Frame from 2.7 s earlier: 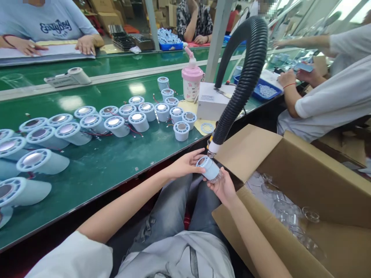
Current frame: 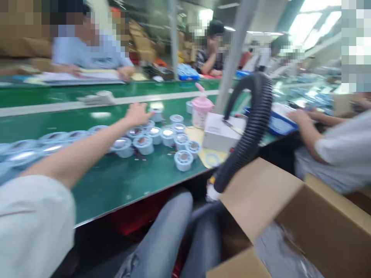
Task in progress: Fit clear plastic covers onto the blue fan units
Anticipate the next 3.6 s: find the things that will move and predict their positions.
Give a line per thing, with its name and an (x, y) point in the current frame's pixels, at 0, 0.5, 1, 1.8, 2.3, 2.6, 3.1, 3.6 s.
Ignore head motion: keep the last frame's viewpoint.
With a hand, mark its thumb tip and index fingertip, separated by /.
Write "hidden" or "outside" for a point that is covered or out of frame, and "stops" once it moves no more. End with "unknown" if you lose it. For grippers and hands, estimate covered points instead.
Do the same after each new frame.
blue fan unit: (143, 144) (140, 156) (151, 210) (178, 260) (182, 263) (183, 268) (184, 269) (186, 271)
clear plastic cover: hidden hidden (204, 253) (190, 261) (195, 263) (196, 268) (198, 270) (199, 272)
left hand: (152, 115)/(148, 110) (146, 165)/(148, 154) (155, 199)/(159, 198) outside/(195, 235) outside/(196, 230) outside/(196, 236) outside/(196, 239) outside/(197, 242)

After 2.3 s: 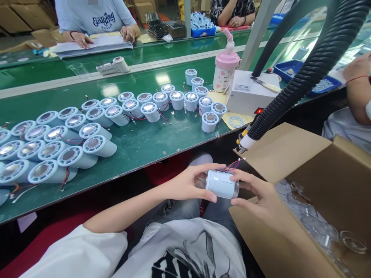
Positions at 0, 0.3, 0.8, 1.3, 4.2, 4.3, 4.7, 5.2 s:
blue fan unit: (150, 112) (150, 112) (150, 112) (150, 112) (177, 144) (192, 164) (206, 192) (216, 185)
left hand: (219, 204)/(226, 168) (219, 209)/(229, 169) (218, 208)/(229, 171) (217, 210)/(231, 172) (172, 129)/(178, 141) (187, 144)/(196, 162) (218, 191)/(218, 186) (219, 205)/(225, 175)
right hand: (231, 199)/(230, 181) (235, 196)/(231, 177) (236, 184)/(231, 177) (237, 172)/(227, 186) unknown

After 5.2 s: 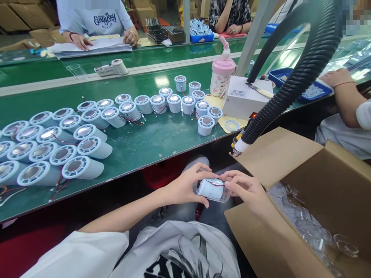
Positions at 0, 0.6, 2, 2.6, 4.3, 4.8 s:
clear plastic cover: (219, 191) (223, 191) (225, 195) (224, 192) hidden hidden
blue fan unit: (82, 168) (82, 168) (82, 168) (82, 168) (82, 168) (72, 179)
left hand: (213, 210)/(220, 179) (213, 209)/(221, 173) (210, 216)/(223, 179) (213, 207)/(218, 175) (128, 99)/(114, 103) (89, 173)/(61, 178)
right hand: (225, 182)/(229, 196) (225, 205)/(224, 186) (228, 175)/(218, 193) (231, 193)/(227, 184) unknown

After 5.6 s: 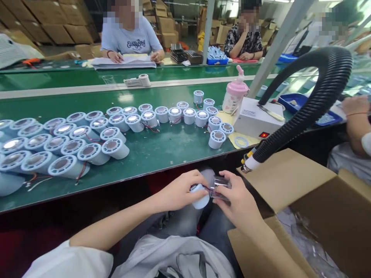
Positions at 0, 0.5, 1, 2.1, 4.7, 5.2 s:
blue fan unit: (199, 196) (214, 198) (219, 202) (221, 206) hidden hidden
clear plastic cover: (219, 188) (222, 199) (227, 205) (230, 209) hidden hidden
blue fan unit: (115, 148) (115, 148) (115, 148) (115, 148) (115, 148) (126, 157)
left hand: (210, 194)/(210, 192) (215, 217)/(222, 185) (216, 224)/(225, 183) (215, 229)/(228, 188) (128, 120)/(118, 124) (135, 159)/(129, 152)
right hand: (216, 197)/(213, 194) (229, 191)/(230, 201) (228, 218)/(227, 197) (237, 192)/(226, 204) unknown

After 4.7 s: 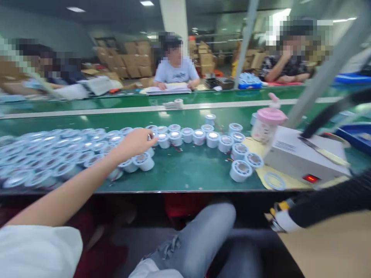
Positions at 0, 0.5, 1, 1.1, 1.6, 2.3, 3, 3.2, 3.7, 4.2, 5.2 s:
blue fan unit: (144, 161) (148, 170) (186, 199) (203, 221) (226, 244) (236, 256) (237, 270) (238, 271) (238, 272) (267, 230) (244, 272)
clear plastic cover: hidden hidden outside (267, 274) (242, 266) (248, 268) outside outside outside (275, 244) outside
left hand: (159, 138)/(152, 140) (158, 173)/(155, 165) (193, 181)/(197, 191) (214, 201)/(215, 218) outside/(241, 246) outside/(247, 238) outside/(253, 252) outside/(254, 254) outside/(253, 254) (267, 246)/(276, 215) outside/(254, 245)

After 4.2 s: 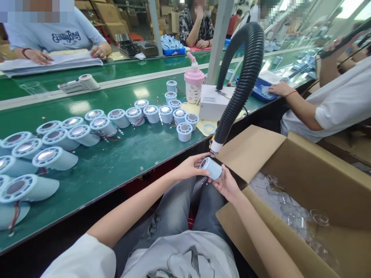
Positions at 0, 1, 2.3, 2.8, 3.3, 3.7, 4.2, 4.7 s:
blue fan unit: (211, 168) (198, 199) hidden hidden hidden hidden hidden hidden
clear plastic cover: (217, 173) (207, 201) hidden hidden hidden hidden hidden hidden
blue fan unit: (55, 158) (55, 158) (55, 158) (55, 158) (64, 168) (131, 172) (184, 192) (195, 194)
clear plastic cover: hidden hidden (275, 206) hidden hidden hidden (203, 191) (201, 193)
left hand: (211, 176)/(213, 155) (198, 219)/(201, 180) unknown
right hand: (219, 164)/(209, 169) (215, 218)/(208, 183) (270, 199)/(271, 197) unknown

